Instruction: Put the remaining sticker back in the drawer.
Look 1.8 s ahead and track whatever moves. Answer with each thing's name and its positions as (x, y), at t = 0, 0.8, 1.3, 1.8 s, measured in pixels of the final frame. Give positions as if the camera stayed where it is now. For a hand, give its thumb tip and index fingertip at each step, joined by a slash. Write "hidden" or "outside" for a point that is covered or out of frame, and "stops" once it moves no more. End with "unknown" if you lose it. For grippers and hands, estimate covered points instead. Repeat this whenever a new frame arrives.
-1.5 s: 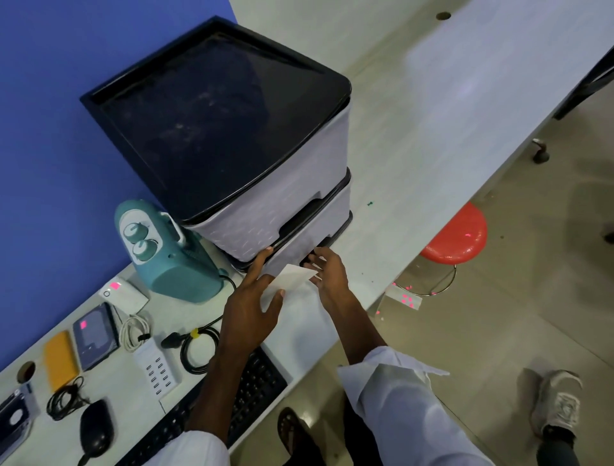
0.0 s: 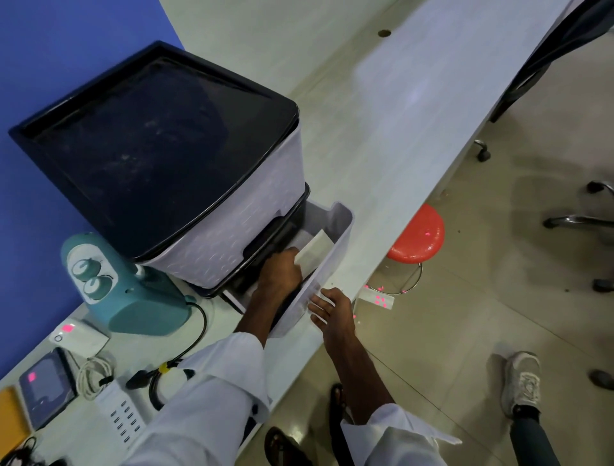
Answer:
white sticker sheet: (313, 253) (290, 272) (290, 272) hidden
light grey plastic drawer: (312, 265) (310, 266) (307, 253) (288, 240)
left hand: (294, 267)/(294, 263) (267, 276)/(266, 256) (279, 277)/(260, 257) (277, 278)/(259, 256)
right hand: (323, 295)/(319, 295) (316, 298)/(312, 294) (301, 291)/(297, 286) (274, 269)/(270, 274)

